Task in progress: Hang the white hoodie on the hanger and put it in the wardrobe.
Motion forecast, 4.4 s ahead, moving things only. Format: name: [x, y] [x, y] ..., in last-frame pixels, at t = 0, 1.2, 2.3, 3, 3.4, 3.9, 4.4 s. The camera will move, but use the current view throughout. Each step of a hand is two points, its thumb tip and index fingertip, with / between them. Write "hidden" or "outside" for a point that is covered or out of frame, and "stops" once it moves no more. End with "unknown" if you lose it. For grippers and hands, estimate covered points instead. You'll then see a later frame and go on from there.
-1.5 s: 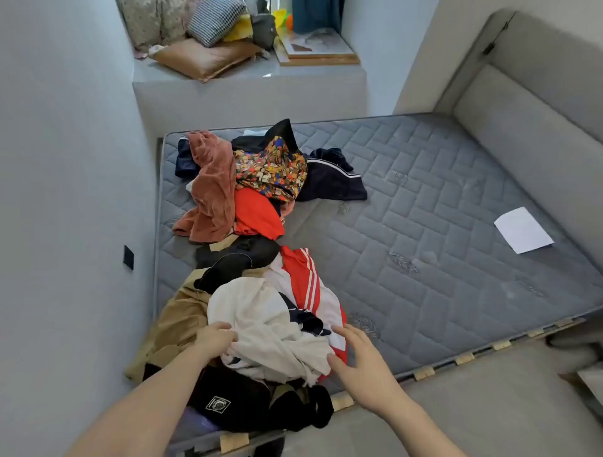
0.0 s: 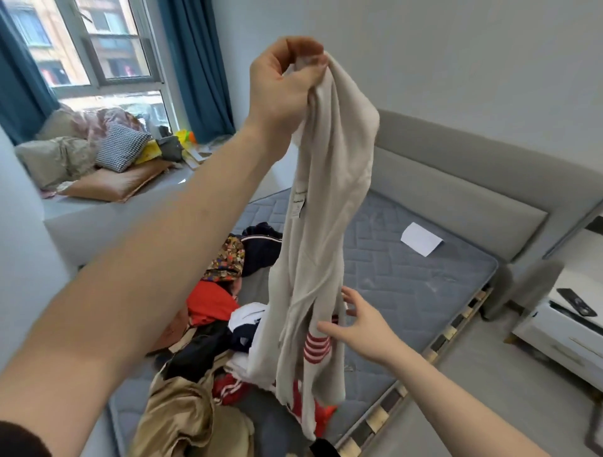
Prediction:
white hoodie with red stripes: [316, 245] [601, 366] outside outside outside outside outside
left hand: [316, 74]/[317, 63] [578, 191]/[558, 203] outside outside outside outside outside
right hand: [316, 323]/[331, 286] outside outside outside outside unknown

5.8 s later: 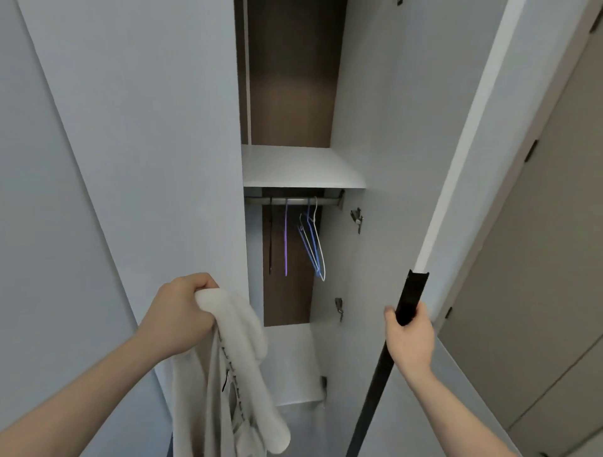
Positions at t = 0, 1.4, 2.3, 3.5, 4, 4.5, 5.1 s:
white hoodie with red stripes: [224, 382] [245, 304] [256, 293] [201, 392] outside outside [179, 390]
white wire hanger: [318, 243] [316, 233] [308, 229] [329, 326] [262, 416] [211, 398] [205, 356]
white wardrobe door with black handle: [415, 207] [388, 255] stops
left hand: [197, 317]/[219, 307] [224, 279]/[235, 271] [232, 271]/[238, 263] [190, 335]/[186, 338] [152, 373]/[150, 368] [127, 351]/[128, 351] [157, 286]/[174, 282]
right hand: [390, 307]/[399, 314] [325, 255]/[329, 256] [306, 248]/[304, 248] [335, 355]/[330, 360] [326, 410]/[331, 429] [280, 371]/[298, 397] [237, 361]/[232, 374]

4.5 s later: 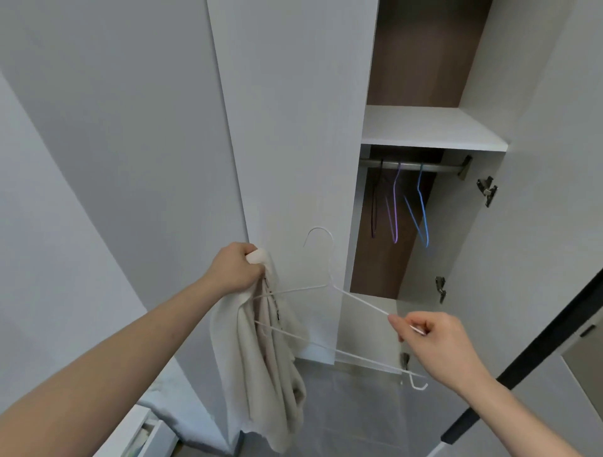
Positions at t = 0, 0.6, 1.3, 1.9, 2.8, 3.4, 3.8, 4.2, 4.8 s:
white hoodie with red stripes: [256, 353] [303, 304] [299, 305] [288, 286] [279, 288] [299, 282] [327, 265] [315, 277] [316, 291]
white wire hanger: [330, 316] [324, 284] [348, 267] [353, 247] [363, 217] [311, 217] [310, 153] [330, 169] [313, 160]
left hand: [260, 268]/[261, 267] [291, 216]/[305, 214] [312, 232]/[330, 231] [293, 212]/[306, 181] [282, 165]/[251, 171] [233, 194]/[218, 204] [247, 179]/[231, 187] [262, 184]/[238, 190] [291, 192]/[287, 201]
right hand: [390, 315]/[406, 343] [347, 297]/[343, 306] [355, 279]/[382, 313] [364, 251]/[386, 289] [363, 298]/[360, 305] [399, 161]/[396, 168] [311, 292]/[297, 259] [407, 204]/[413, 175] [365, 218]/[381, 237]

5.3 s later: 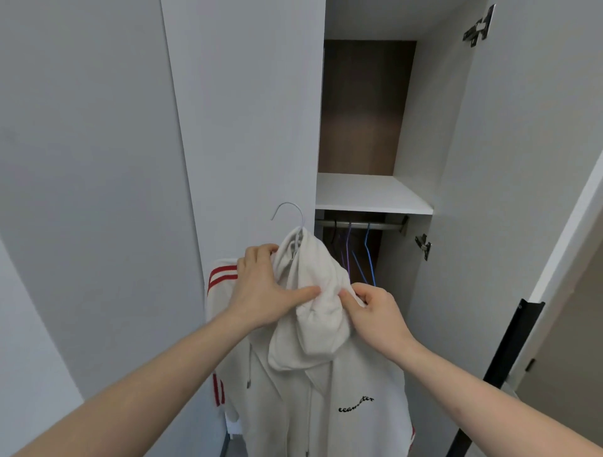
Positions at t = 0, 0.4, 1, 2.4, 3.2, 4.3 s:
white hoodie with red stripes: [311, 358] [332, 350] [345, 355] [407, 347] [401, 319] [381, 317]
white wire hanger: [298, 236] [326, 231] [346, 231] [425, 252] [411, 228] [382, 228]
blue wire hanger: [366, 256] [366, 256] [366, 256] [366, 256] [383, 187] [348, 200]
left hand: [315, 287]/[279, 249] [329, 269]/[307, 251] [338, 302]/[321, 279] [370, 288]/[375, 280] [378, 267]/[379, 265] [352, 267]/[358, 262]
right hand: [342, 291]/[365, 309] [364, 289]/[389, 308] [377, 310]/[393, 331] [427, 311]/[430, 315] [419, 278]/[420, 286] [392, 260]/[388, 266]

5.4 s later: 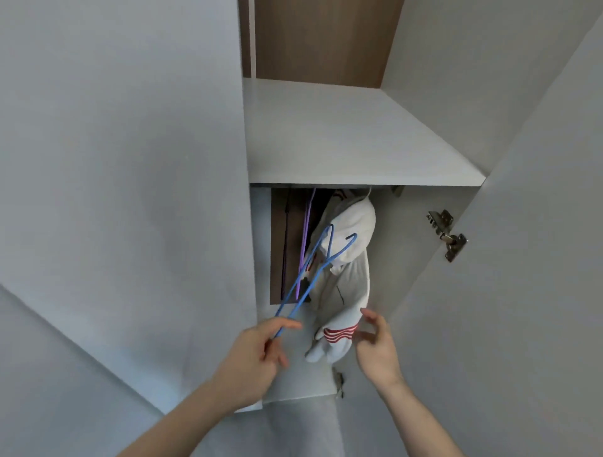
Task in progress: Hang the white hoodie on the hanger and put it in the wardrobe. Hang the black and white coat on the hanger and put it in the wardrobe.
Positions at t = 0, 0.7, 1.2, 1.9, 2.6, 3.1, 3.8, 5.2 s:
blue wire hanger: [311, 273] outside outside hidden hidden hidden hidden hidden
left hand: [268, 342]/[300, 330] outside outside unknown
right hand: [359, 341]/[358, 316] [284, 440]/[268, 437] outside unknown

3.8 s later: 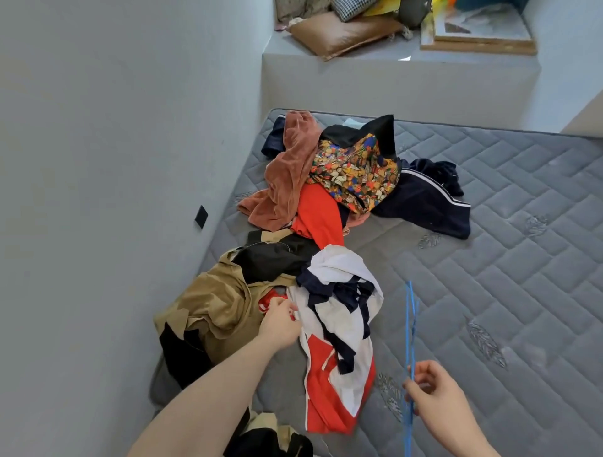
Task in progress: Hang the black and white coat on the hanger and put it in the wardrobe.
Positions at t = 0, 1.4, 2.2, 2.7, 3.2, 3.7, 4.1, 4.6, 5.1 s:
blue wire hanger: [411, 353] outside outside outside outside hidden outside outside hidden
black and white coat: [339, 306] [381, 421] outside outside outside outside outside outside outside
left hand: [294, 320]/[294, 310] outside/[486, 392] unknown
right hand: [405, 388]/[407, 380] outside outside outside outside unknown

